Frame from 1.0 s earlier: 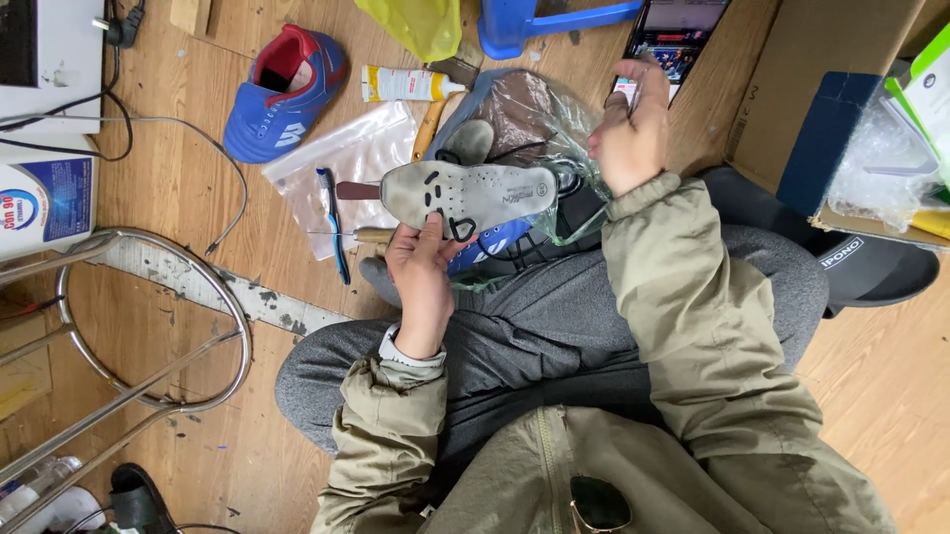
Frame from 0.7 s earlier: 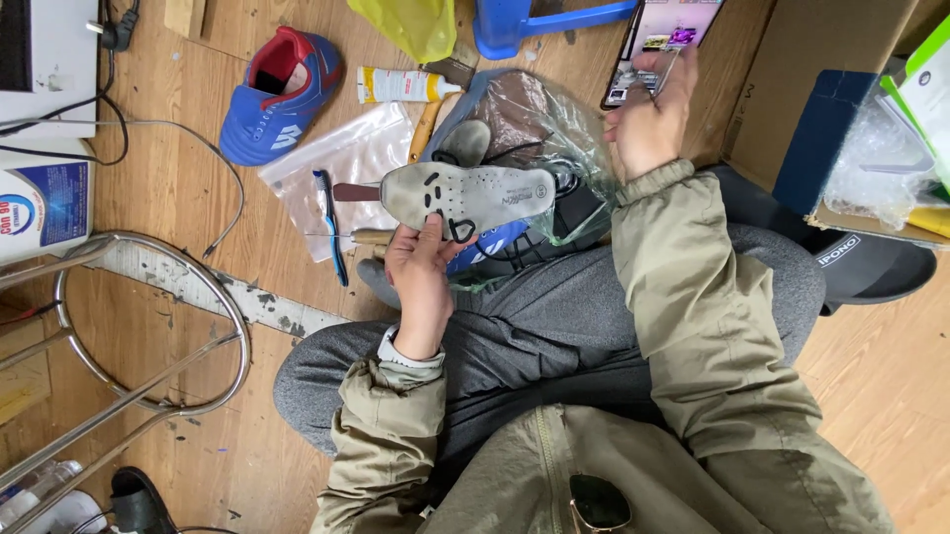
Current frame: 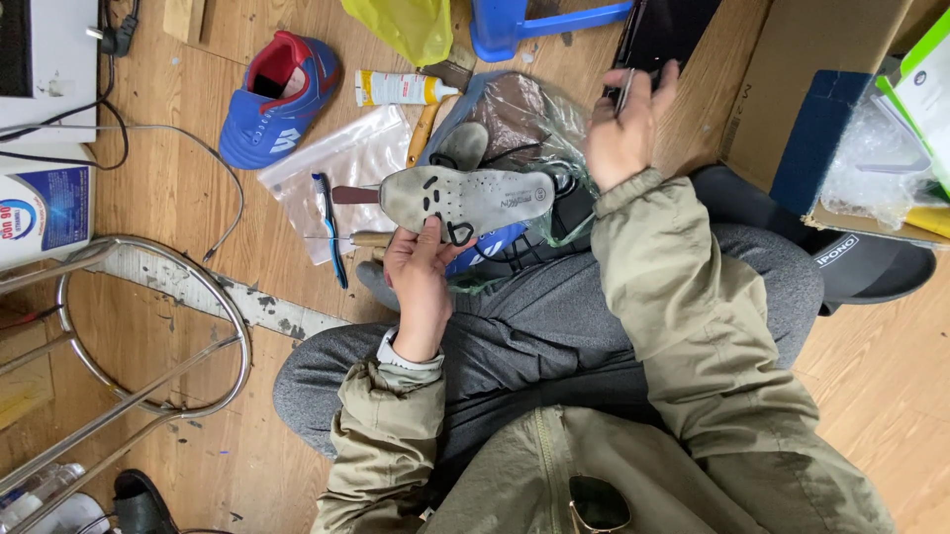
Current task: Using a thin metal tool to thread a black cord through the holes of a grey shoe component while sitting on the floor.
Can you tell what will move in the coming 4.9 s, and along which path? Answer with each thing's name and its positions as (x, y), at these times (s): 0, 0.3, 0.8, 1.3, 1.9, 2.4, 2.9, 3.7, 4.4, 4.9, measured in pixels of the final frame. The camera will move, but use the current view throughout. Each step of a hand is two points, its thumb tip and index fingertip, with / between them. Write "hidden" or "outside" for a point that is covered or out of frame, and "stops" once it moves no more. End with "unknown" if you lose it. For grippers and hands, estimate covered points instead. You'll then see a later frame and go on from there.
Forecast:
thin metal tool: (625, 92) (634, 87) (577, 115) (593, 105) (597, 99) (596, 99) (581, 108) (579, 100) stops
right hand: (606, 116)/(604, 81) (614, 124)/(602, 86) (568, 129)/(558, 114) (580, 124)/(574, 108) (584, 117)/(574, 99) (584, 117)/(574, 99) (577, 121)/(569, 96) (578, 111)/(572, 82) (567, 114)/(562, 100) (568, 115)/(562, 97)

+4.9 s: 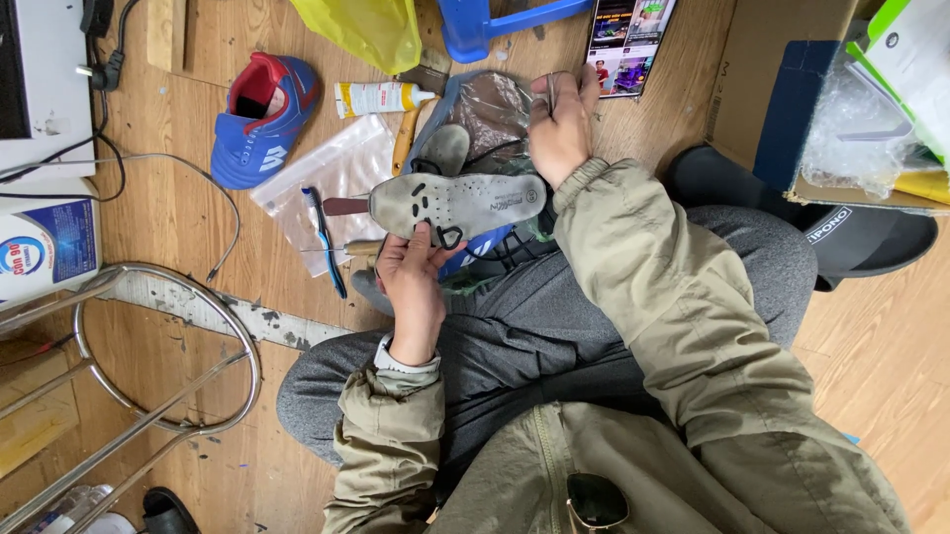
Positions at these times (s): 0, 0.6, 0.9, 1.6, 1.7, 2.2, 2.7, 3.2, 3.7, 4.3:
thin metal tool: (549, 95) (547, 98) (547, 99) (520, 129) (514, 134) (478, 190) (469, 224) (459, 238) (488, 197) (472, 206)
left hand: (418, 228)/(424, 232) (415, 229)/(425, 227) (415, 228)/(425, 226) (418, 228)/(425, 233) (419, 228)/(426, 233) (416, 234)/(418, 218) (411, 243)/(419, 232) (434, 246)/(435, 222) (446, 248)/(441, 234) (447, 243)/(443, 231)
right hand: (544, 109)/(536, 92) (541, 110)/(535, 91) (542, 115)/(540, 93) (519, 132)/(513, 108) (511, 138)/(504, 113) (489, 158)/(480, 138) (483, 223)/(483, 220) (447, 235)/(448, 231) (465, 223)/(468, 221) (460, 221)/(465, 219)

